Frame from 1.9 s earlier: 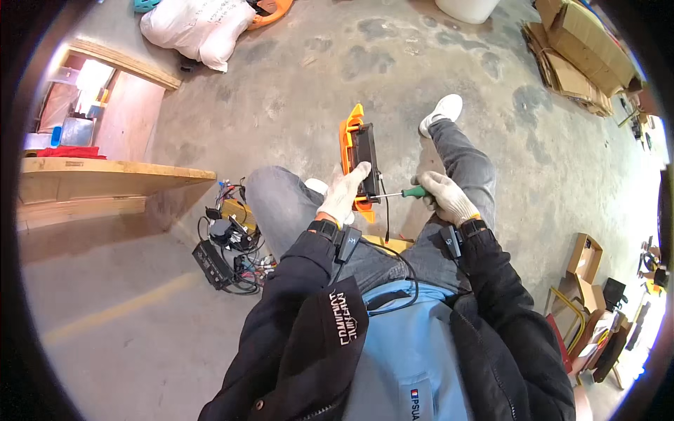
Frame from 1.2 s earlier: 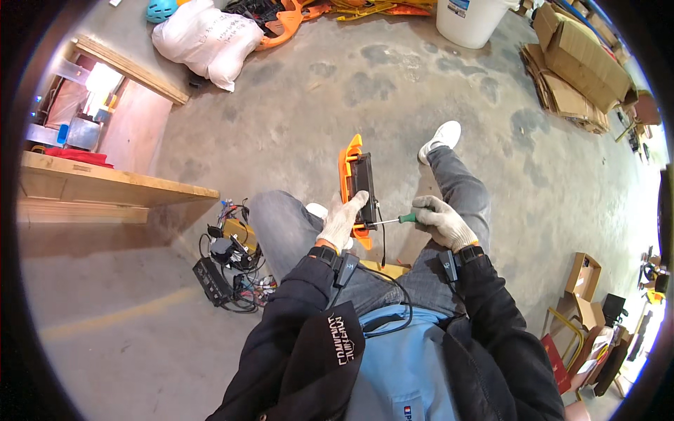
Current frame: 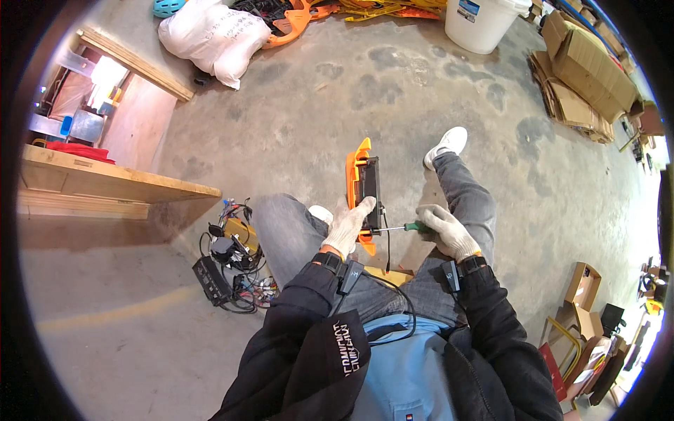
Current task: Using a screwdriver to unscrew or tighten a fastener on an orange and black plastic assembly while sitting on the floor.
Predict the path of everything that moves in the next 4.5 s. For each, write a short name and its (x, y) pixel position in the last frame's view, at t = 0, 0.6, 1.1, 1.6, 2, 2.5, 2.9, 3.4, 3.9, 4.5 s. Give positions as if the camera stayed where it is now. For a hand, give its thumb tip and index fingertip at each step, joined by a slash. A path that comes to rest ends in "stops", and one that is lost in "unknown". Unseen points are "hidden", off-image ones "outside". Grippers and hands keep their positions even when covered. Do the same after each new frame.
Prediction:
green-handled screwdriver: (409, 226) (407, 226) (424, 202) (401, 215) (396, 217) (394, 219) (393, 220) (394, 222) (402, 207) (411, 207)
left hand: (370, 198)/(364, 201) (367, 198)/(361, 198) (368, 194)/(365, 192) (372, 190)/(366, 187) (378, 193)/(362, 190) (379, 200)/(361, 192) (380, 199)/(364, 190) (378, 193)/(367, 189) (377, 194)/(378, 193) (375, 194)/(363, 191)
right hand: (425, 213)/(419, 209) (422, 223)/(417, 218) (430, 211)/(419, 209) (381, 216)/(385, 229) (377, 222)/(380, 232) (378, 221)/(378, 229) (379, 221)/(378, 231) (382, 225)/(381, 233) (387, 212)/(390, 216) (396, 208)/(397, 219)

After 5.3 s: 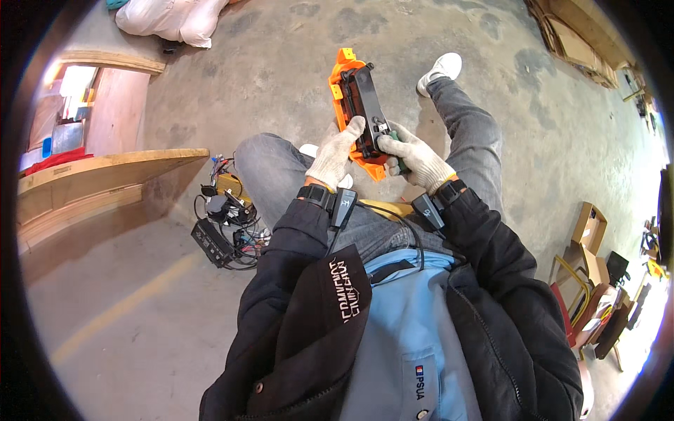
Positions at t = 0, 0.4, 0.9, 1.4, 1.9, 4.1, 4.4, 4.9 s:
orange and black plastic assembly: (358, 112) (356, 113) (345, 108) (347, 108) (348, 108) (347, 109) (348, 108) (339, 110)
green-handled screwdriver: (394, 137) (391, 138) (385, 153) (382, 152) (382, 155) (380, 158) (385, 156) (429, 150)
left hand: (359, 118)/(362, 120) (374, 123)/(370, 119) (368, 120)/(347, 115) (372, 126)/(345, 117) (373, 124)/(346, 116) (372, 127)/(345, 119) (372, 123)/(344, 115) (365, 123)/(346, 121)
right hand: (380, 138)/(376, 127) (378, 139)/(374, 129) (369, 153)/(372, 160) (362, 147)/(367, 162) (364, 147)/(365, 158) (363, 144)/(364, 163) (369, 148)/(369, 160) (417, 140)/(416, 146)

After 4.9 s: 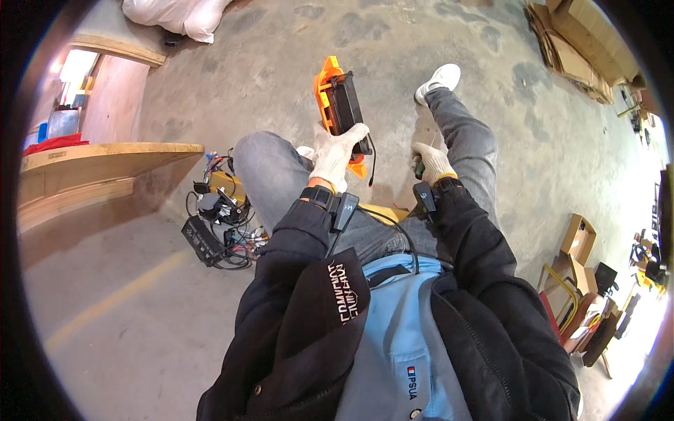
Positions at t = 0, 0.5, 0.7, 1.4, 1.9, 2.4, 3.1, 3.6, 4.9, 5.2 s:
orange and black plastic assembly: (340, 114) (342, 115) (344, 117) (385, 138) (379, 152) (372, 151) (366, 147) (357, 142) (357, 147) (357, 148)
green-handled screwdriver: (424, 158) (433, 153) (435, 143) (415, 141) (408, 147) (402, 148) (403, 149) (409, 141) (401, 148) (400, 149)
left hand: (366, 128)/(346, 125) (368, 129)/(346, 127) (367, 131)/(351, 129) (387, 163)/(388, 149) (393, 153)/(386, 132) (384, 154)/(371, 120) (384, 147)/(364, 110) (375, 143)/(349, 111) (375, 147)/(350, 111) (377, 149)/(352, 114)
right hand: (413, 147)/(412, 153) (428, 132)/(427, 138) (422, 130)/(420, 133) (399, 136)/(394, 125) (389, 157)/(382, 139) (382, 162)/(378, 139) (386, 154)/(386, 150) (414, 146)/(406, 135) (416, 144)/(406, 143) (414, 147)/(406, 146)

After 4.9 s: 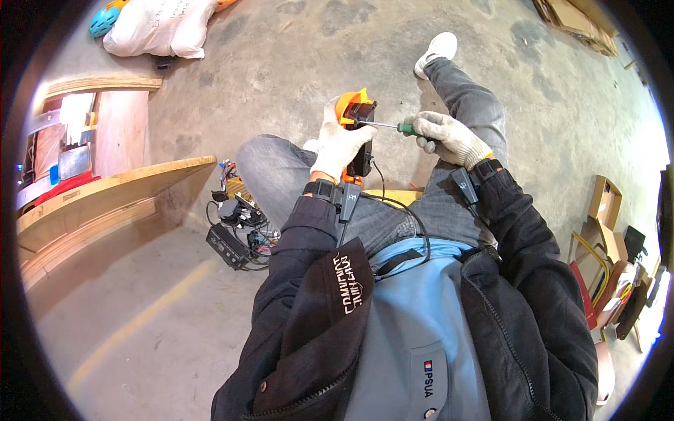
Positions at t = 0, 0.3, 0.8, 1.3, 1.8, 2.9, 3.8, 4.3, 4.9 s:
left hand: (374, 131)/(344, 99) (376, 133)/(346, 101) (375, 132)/(344, 101) (376, 134)/(345, 102) (374, 134)/(343, 104) (382, 134)/(350, 106) stops
right hand: (416, 121)/(407, 122) (415, 125)/(408, 125) (415, 126)/(410, 125) (416, 119)/(408, 125) (417, 125)/(411, 124) (414, 129)/(407, 143) (421, 120)/(418, 123) (414, 129)/(414, 142) (421, 119)/(419, 133)

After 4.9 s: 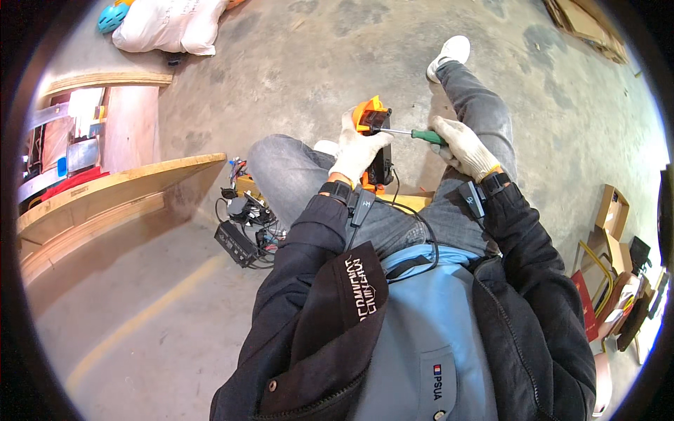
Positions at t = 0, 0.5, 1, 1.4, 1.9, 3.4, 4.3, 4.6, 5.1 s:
right hand: (432, 125)/(431, 139) (432, 120)/(428, 125) (434, 125)/(431, 121) (432, 122)/(428, 127) (433, 119)/(429, 124) (432, 119)/(429, 135) (436, 117)/(431, 117) (438, 110)/(430, 116) (442, 109)/(434, 107)

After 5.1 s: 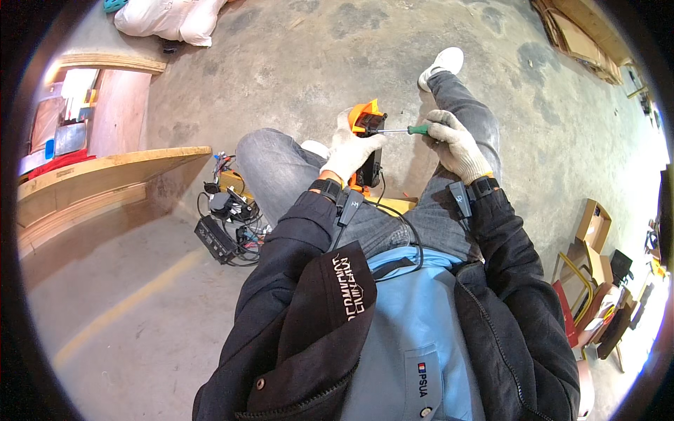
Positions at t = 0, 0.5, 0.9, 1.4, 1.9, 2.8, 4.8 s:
orange and black plastic assembly: (368, 144) (366, 144) (366, 144) (368, 144) (367, 144) (371, 144) (376, 120)
green-handled screwdriver: (411, 129) (410, 130) (409, 131) (412, 129) (422, 116) (431, 126) (402, 130)
left hand: (384, 141)/(356, 120) (384, 140)/(354, 120) (381, 140)/(355, 115) (383, 141)/(355, 117) (385, 139)/(357, 118) (388, 142)/(363, 109) (392, 136)/(390, 128)
right hand: (433, 117)/(425, 114) (430, 121)/(423, 119) (431, 120)/(423, 123) (433, 118)/(426, 112) (442, 110)/(432, 111) (426, 125)/(421, 124) (394, 150)/(393, 122)

